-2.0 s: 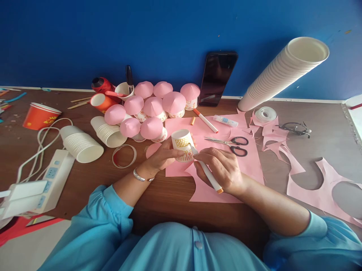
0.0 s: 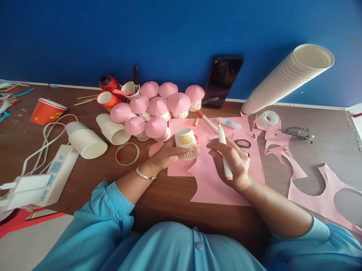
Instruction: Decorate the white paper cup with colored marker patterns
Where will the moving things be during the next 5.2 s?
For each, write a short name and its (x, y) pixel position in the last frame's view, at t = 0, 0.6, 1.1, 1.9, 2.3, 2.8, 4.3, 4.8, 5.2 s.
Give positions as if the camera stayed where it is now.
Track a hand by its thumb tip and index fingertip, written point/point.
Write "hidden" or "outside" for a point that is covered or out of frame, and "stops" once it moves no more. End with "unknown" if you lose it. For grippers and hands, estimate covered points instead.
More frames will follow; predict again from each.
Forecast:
white marker with orange-yellow end: (225, 152) (219, 163) (216, 163) (216, 165) (214, 147) (211, 149) (217, 146) (220, 157) (216, 167)
left hand: (189, 150)/(196, 137) (186, 149)/(194, 137) (186, 151)/(194, 139) (188, 152)/(196, 142) (189, 149)/(195, 139) (187, 149)/(195, 135) (190, 148)/(181, 127) (191, 147)/(183, 132) (194, 148)/(185, 137)
right hand: (211, 151)/(207, 145) (207, 163)/(204, 147) (206, 156)/(204, 153) (206, 158)/(205, 155) (196, 156)/(200, 143) (195, 157)/(199, 145) (204, 152)/(204, 143) (211, 165)/(209, 144) (205, 161)/(202, 158)

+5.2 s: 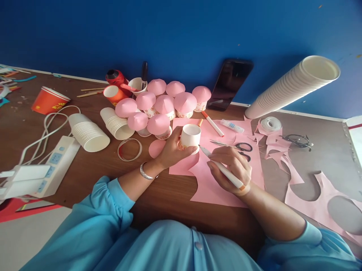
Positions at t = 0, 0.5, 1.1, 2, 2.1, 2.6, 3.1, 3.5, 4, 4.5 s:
white paper cup with marker patterns: (191, 138) (192, 139) (192, 140) (194, 142) stops
white marker with orange-yellow end: (222, 167) (216, 165) (219, 169) (221, 172) (219, 170) (215, 175) (214, 175) (214, 172) stops
left hand: (198, 148)/(190, 136) (196, 148)/(192, 136) (196, 151)/(194, 133) (196, 148)/(196, 137) (198, 150)/(196, 135) (202, 154)/(198, 138) (199, 152)/(195, 137) stops
right hand: (210, 161)/(209, 158) (206, 159)/(206, 156) (208, 161)/(209, 160) (209, 164)/(211, 161) (208, 163)/(208, 160) (207, 165)/(204, 167) (207, 165)/(204, 167) (207, 164)/(204, 164) (206, 161)/(203, 163) (206, 161)/(204, 161)

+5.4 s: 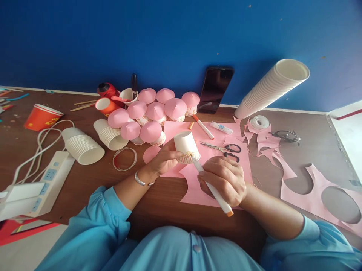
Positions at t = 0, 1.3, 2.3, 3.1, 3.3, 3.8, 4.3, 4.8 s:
white marker with orange-yellow end: (213, 187) (221, 171) (217, 163) stops
right hand: (201, 176)/(198, 178) (208, 163)/(207, 163) (207, 155)/(205, 155) (206, 155)/(204, 157) stops

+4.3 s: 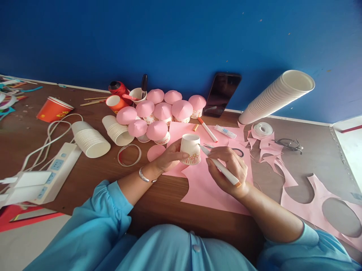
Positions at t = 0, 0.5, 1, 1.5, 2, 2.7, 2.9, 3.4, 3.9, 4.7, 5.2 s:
white marker with orange-yellow end: (220, 166) (219, 165) (218, 166) (216, 172) (206, 175) (206, 173) (207, 174) (208, 174) (210, 170) (213, 167) (216, 169)
left hand: (191, 155)/(196, 145) (190, 155)/(194, 146) (190, 154)/(193, 146) (195, 156)/(194, 144) (201, 163)/(195, 145) (201, 162)/(196, 145) (200, 161)/(195, 145) (200, 160)/(195, 145) (197, 157)/(195, 145) (194, 156)/(195, 143) (194, 156)/(196, 144)
right hand: (210, 157)/(209, 158) (209, 157)/(209, 159) (209, 158)/(207, 159) (206, 163)/(205, 163) (200, 169)/(195, 168) (200, 166)/(196, 166) (201, 167)/(195, 166) (202, 166)/(198, 164) (203, 162)/(201, 160) (206, 159)/(203, 156) (207, 160)/(206, 159)

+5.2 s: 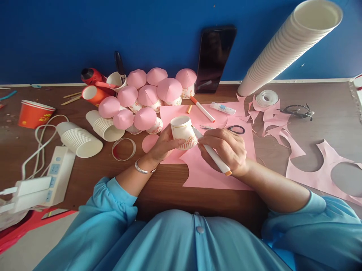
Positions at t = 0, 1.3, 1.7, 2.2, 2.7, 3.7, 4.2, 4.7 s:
white marker with orange-yellow end: (212, 151) (198, 158) (198, 158) (199, 159) (201, 158) (206, 153) stops
right hand: (201, 143)/(199, 143) (191, 152)/(188, 150) (190, 152)/(188, 150) (191, 152)/(188, 151) (192, 152)/(190, 149) (197, 145)/(194, 143) stops

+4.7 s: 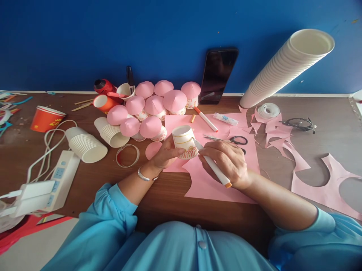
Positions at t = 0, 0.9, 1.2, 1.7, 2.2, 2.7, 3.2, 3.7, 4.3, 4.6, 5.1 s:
white marker with orange-yellow end: (212, 163) (213, 166) (214, 167) (227, 145) (219, 147) (214, 149) (215, 149) (214, 152) stops
right hand: (202, 155)/(199, 154) (203, 157)/(201, 156) (203, 156)/(201, 157) (210, 144)/(213, 140) (205, 146)/(205, 141) (205, 152)/(203, 143) (204, 149)/(204, 141) (203, 151)/(200, 146) stops

